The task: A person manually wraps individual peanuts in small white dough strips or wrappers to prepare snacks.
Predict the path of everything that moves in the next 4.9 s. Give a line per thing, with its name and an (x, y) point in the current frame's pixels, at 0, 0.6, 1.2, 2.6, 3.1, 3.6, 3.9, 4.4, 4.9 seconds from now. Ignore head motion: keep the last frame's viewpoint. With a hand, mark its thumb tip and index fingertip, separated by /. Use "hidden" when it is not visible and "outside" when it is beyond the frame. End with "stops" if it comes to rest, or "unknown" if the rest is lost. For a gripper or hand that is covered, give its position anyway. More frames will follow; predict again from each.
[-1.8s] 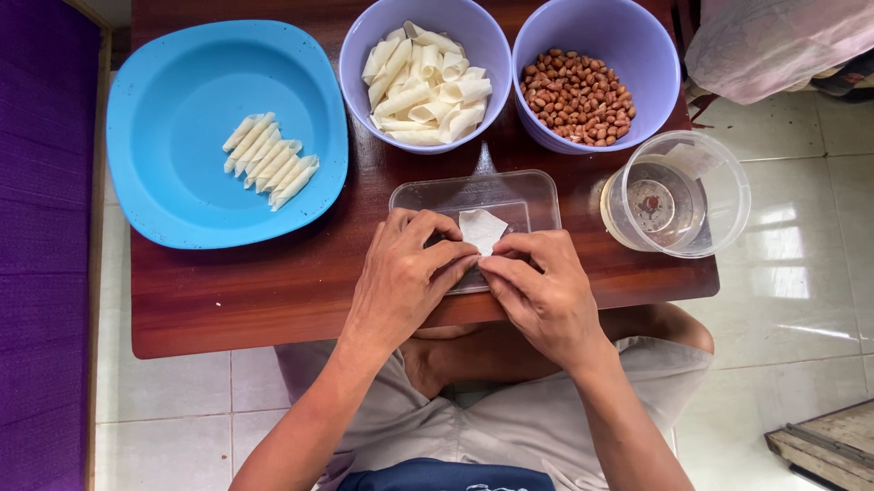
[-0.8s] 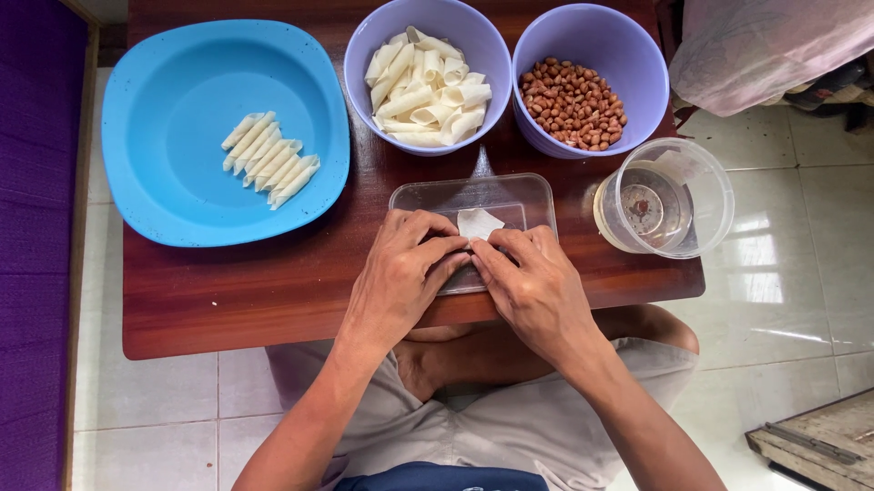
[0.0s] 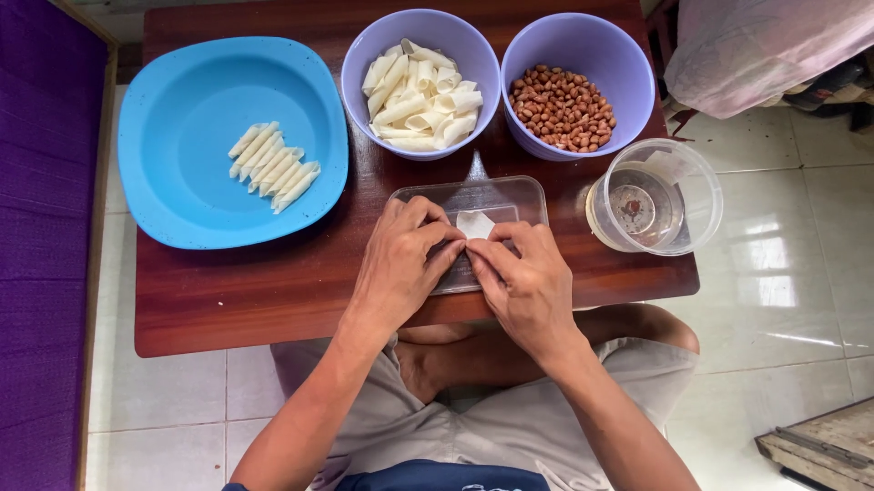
left hand: (462, 245)/(459, 244) (456, 231)/(461, 219) (461, 238)/(458, 237) (460, 231)/(457, 230) (451, 214)/(456, 208) (445, 218)/(452, 207) (471, 243)/(471, 219) (472, 241)/(469, 232) (477, 244)/(476, 217)
right hand: (473, 249)/(470, 248) (474, 252)/(472, 241) (476, 240)/(472, 236) (478, 237)/(471, 228) (477, 230)/(467, 209) (472, 217)/(477, 214) (478, 236)/(464, 230) (477, 238)/(467, 244) (482, 242)/(451, 248)

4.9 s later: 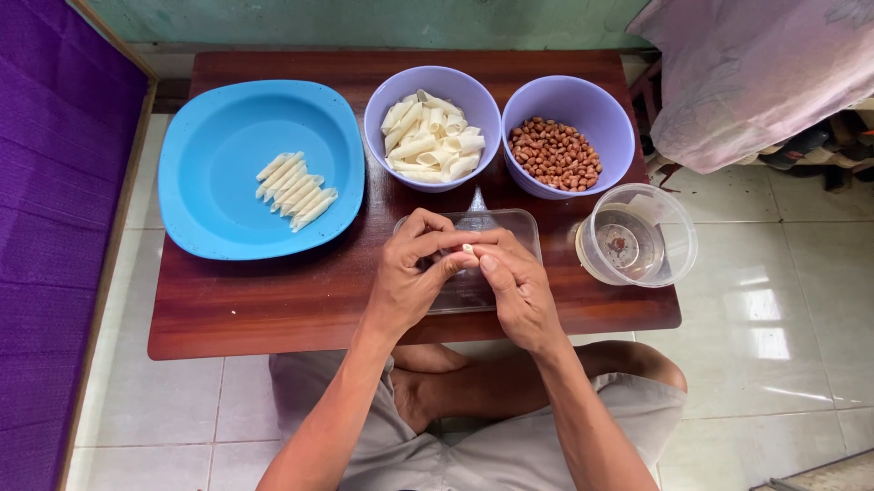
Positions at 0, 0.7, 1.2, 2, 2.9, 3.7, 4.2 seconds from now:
white dough wrapper roll: (468, 250) (452, 247) (464, 251) (447, 272) (259, 175) (265, 180) (265, 180)
left hand: (477, 257)/(477, 233) (475, 259)/(461, 250) (472, 262)/(458, 253) (434, 274)/(440, 268) (221, 177)/(218, 151) (219, 175)/(225, 150) (336, 137)/(344, 120)
right hand: (482, 254)/(453, 259) (483, 246)/(470, 228) (463, 261)/(463, 253) (455, 277)/(456, 267) (264, 165)/(264, 170) (268, 154)/(250, 162) (433, 171)/(414, 154)

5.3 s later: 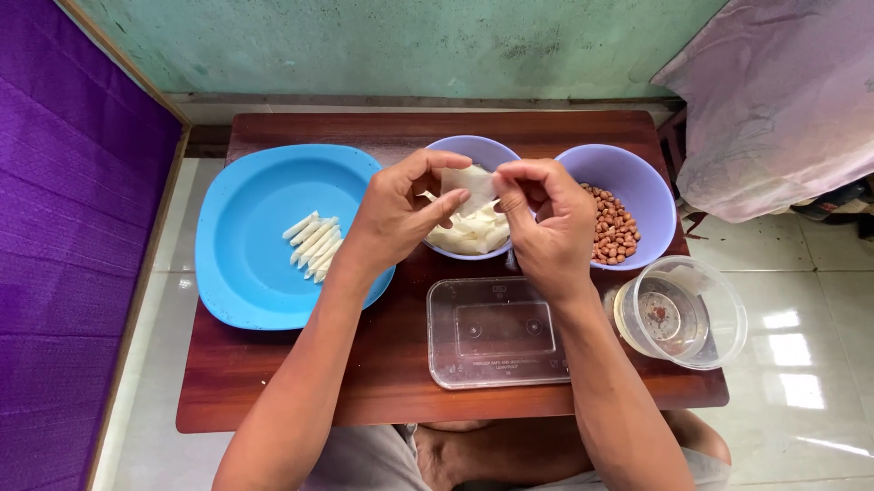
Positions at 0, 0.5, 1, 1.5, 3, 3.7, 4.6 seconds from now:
thin white dough wrapper: (467, 185) (467, 201) (480, 187) (478, 190) (482, 194) (476, 207) (473, 216)
left hand: (462, 195)/(465, 163) (457, 195)/(462, 157) (475, 190)/(483, 147) (472, 189)/(476, 166) (461, 189)/(474, 174) (467, 197)/(476, 190) (470, 197)/(465, 190)
right hand: (496, 178)/(498, 174) (488, 179)/(484, 163) (472, 196)/(484, 150) (488, 187)/(493, 153) (500, 184)/(495, 177) (478, 193)/(472, 188) (480, 194)/(479, 194)

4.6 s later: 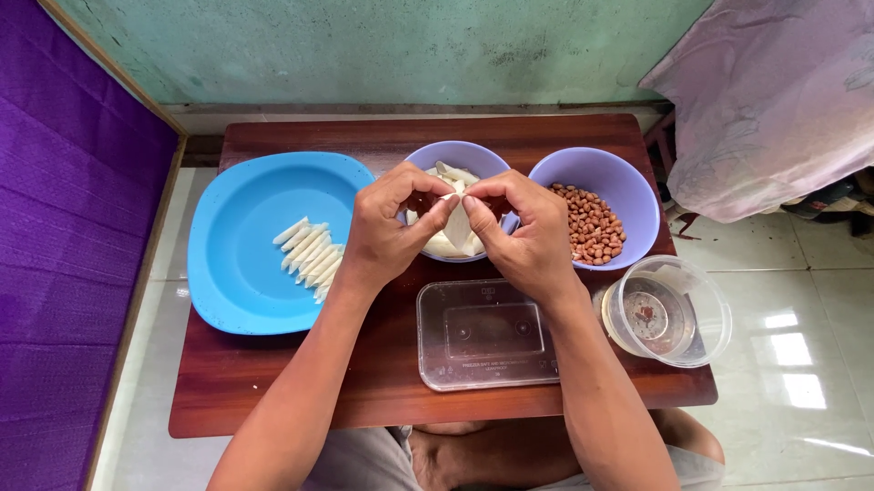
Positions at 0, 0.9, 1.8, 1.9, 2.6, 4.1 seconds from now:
left hand: (454, 200)/(449, 193) (456, 198)/(453, 182) (451, 200)/(451, 196) (450, 201)/(447, 194) (454, 208)/(441, 211) (451, 210)/(438, 214)

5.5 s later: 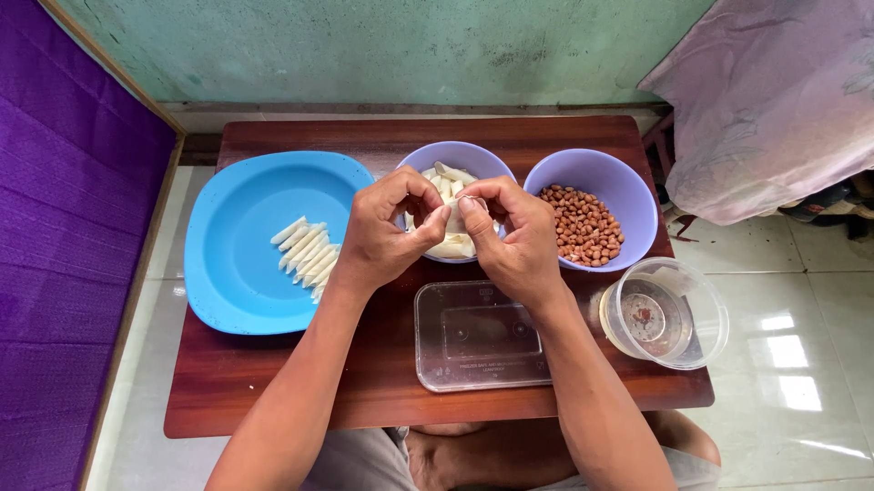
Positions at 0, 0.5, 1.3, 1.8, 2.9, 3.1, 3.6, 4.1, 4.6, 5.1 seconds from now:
left hand: (451, 210)/(438, 212) (450, 209)/(436, 212) (448, 202)/(434, 206) (458, 208)/(460, 209) (450, 209)/(437, 214) (452, 208)/(439, 214) (451, 208)/(443, 209) (453, 211)/(436, 214) stops
right hand: (464, 199)/(456, 200) (463, 201)/(455, 201) (469, 192)/(477, 198) (458, 198)/(468, 216) (454, 199)/(453, 204) stops

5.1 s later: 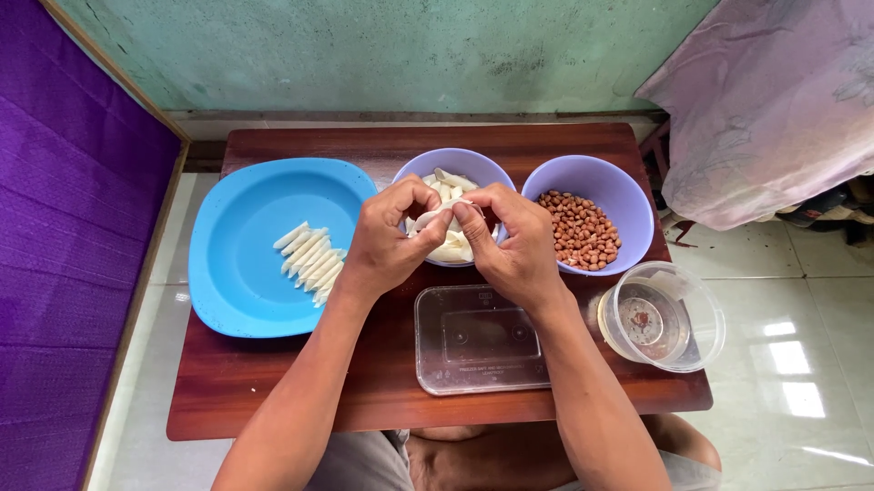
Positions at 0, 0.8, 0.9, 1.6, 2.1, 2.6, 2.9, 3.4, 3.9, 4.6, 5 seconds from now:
thin white dough wrapper: (442, 211) (441, 209) (442, 209) (445, 212) (446, 213) (451, 227) (449, 226) (448, 226) (450, 232) (463, 204) (497, 296)
left hand: (453, 213)/(438, 221) (448, 209)/(435, 217) (448, 204)/(436, 214) (451, 215)/(440, 216) (431, 193)/(442, 195) (449, 210)/(431, 215) (450, 211)/(426, 218) (445, 203)/(427, 218) (444, 202)/(432, 211) (429, 189)/(417, 215) (452, 202)/(436, 228)
right hand: (457, 203)/(453, 209) (454, 203)/(450, 210) (451, 204)/(450, 211) (459, 201)/(456, 208) (456, 203)/(451, 201) (451, 210)/(449, 210) (452, 212)/(450, 213) (452, 214)/(450, 215) (451, 214)/(452, 221) (497, 188)/(482, 181) (541, 311)/(516, 293)

